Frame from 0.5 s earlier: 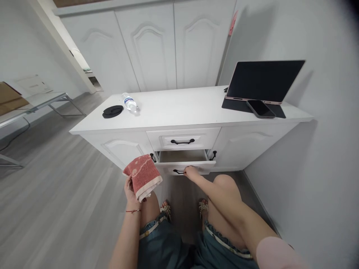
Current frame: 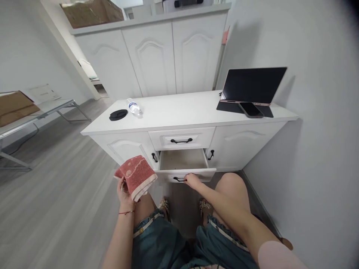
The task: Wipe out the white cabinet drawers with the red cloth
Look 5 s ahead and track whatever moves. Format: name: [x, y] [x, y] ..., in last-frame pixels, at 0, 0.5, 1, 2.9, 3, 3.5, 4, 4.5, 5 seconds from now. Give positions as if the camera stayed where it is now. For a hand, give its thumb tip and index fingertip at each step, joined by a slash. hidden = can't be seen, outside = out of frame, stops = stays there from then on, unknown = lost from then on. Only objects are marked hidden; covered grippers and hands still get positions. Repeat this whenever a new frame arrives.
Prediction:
red patterned cloth: [137, 176] [151, 179] [157, 174] [196, 171] [196, 170] [195, 160] [191, 157] [176, 158] [173, 160]
white drawer with black handle: [183, 173] [183, 176] [183, 180] [183, 182] [182, 182] [182, 185] stops
left hand: [125, 177]/[126, 173] [142, 179]/[142, 173] [153, 173]/[155, 170] [194, 181]/[198, 181] [195, 180]/[197, 179] [197, 168]/[201, 160] [192, 161]/[195, 154] [179, 161]/[181, 154] [175, 165]/[179, 160]
right hand: [185, 182]/[184, 182] [185, 188]/[185, 188] [186, 191]/[184, 192] stops

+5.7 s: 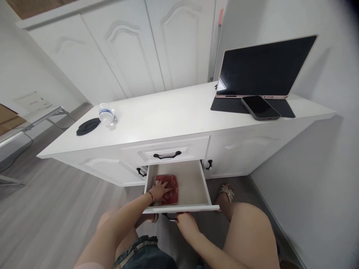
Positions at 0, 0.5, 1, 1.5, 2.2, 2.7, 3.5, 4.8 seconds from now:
red patterned cloth: [167, 189] [179, 190] [181, 180] [177, 172] [138, 197] [151, 195] [168, 194] [191, 198]
white drawer with black handle: [177, 207] [177, 207] [176, 207] [176, 207] [173, 213] [173, 203] [174, 192] [175, 194]
left hand: [165, 203]/[173, 189] [178, 204]/[187, 194] [181, 191]/[188, 181] [175, 179]/[180, 169] [130, 208]/[128, 205] unknown
right hand: [180, 220]/[177, 221] [180, 219]/[177, 220] [181, 219]/[177, 220] [179, 220]/[176, 220] [201, 211]/[199, 204] [200, 197]/[202, 195] [205, 176]/[201, 178] [206, 177]/[203, 186]

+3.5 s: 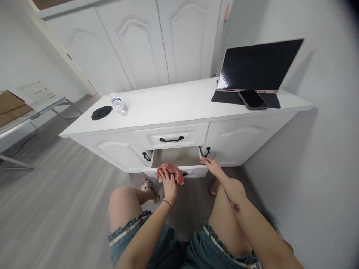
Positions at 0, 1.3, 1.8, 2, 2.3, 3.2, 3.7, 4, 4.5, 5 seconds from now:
red patterned cloth: [171, 173] [189, 179] hidden hidden hidden [172, 175] [193, 172] [199, 171] [204, 172] [166, 197]
left hand: [172, 180]/[173, 173] [192, 184]/[199, 180] unknown
right hand: [203, 158]/[200, 161] [204, 158]/[201, 166] [203, 159]/[201, 166] [203, 159]/[201, 167] [202, 160]/[202, 167] [201, 161]/[201, 168] [203, 159]/[201, 165] [210, 155]/[204, 157] [219, 152]/[211, 153] [185, 177]/[183, 178]

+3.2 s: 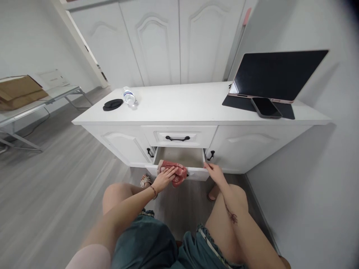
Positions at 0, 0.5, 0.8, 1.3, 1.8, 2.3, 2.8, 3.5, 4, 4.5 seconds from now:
red patterned cloth: [174, 173] [195, 173] [202, 173] [206, 174] [167, 193] [165, 195] [165, 192] [165, 189] [174, 189] [178, 198]
white drawer with black handle: [178, 173] [178, 171] [178, 170] [178, 170] [178, 170] [177, 168] [178, 160] [178, 154] stops
left hand: [170, 178]/[177, 175] [193, 180]/[197, 177] [203, 180]/[205, 179] [201, 183]/[207, 180] [161, 193]/[160, 189] [153, 190]/[160, 186] unknown
right hand: [205, 162]/[204, 170] [207, 161]/[204, 167] [215, 159]/[208, 159] [225, 156]/[216, 156] [187, 177]/[185, 177] [178, 177]/[176, 176] [179, 166]/[177, 166] [179, 157]/[178, 156] [190, 175]/[180, 184] [193, 193]/[190, 185]

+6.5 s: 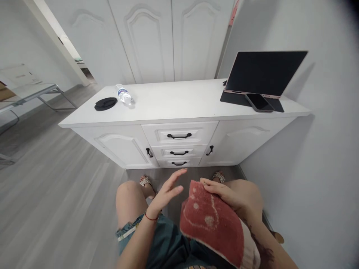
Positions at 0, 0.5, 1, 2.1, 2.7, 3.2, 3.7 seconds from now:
red patterned cloth: [216, 223] [194, 203] [183, 190] [175, 205] [162, 203] [147, 189] [130, 172]
white drawer with black handle: [179, 134] [179, 134] [179, 134] [179, 134] [179, 139] [180, 149] [182, 156]
left hand: [182, 187]/[186, 173] [189, 205]/[188, 207] [171, 182]/[178, 181] [169, 205]/[158, 186] [153, 197]/[153, 188] unknown

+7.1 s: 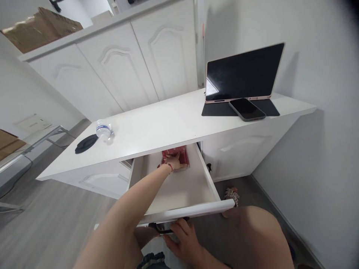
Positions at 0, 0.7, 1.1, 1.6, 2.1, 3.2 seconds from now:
red patterned cloth: [176, 157] [185, 167] [192, 183] [185, 187] [167, 188] [165, 164]
left hand: [187, 165]/[179, 152] [194, 185]/[192, 165] [187, 207]/[198, 189] [172, 207]/[189, 196] [158, 208]/[172, 196] [162, 173]/[171, 168]

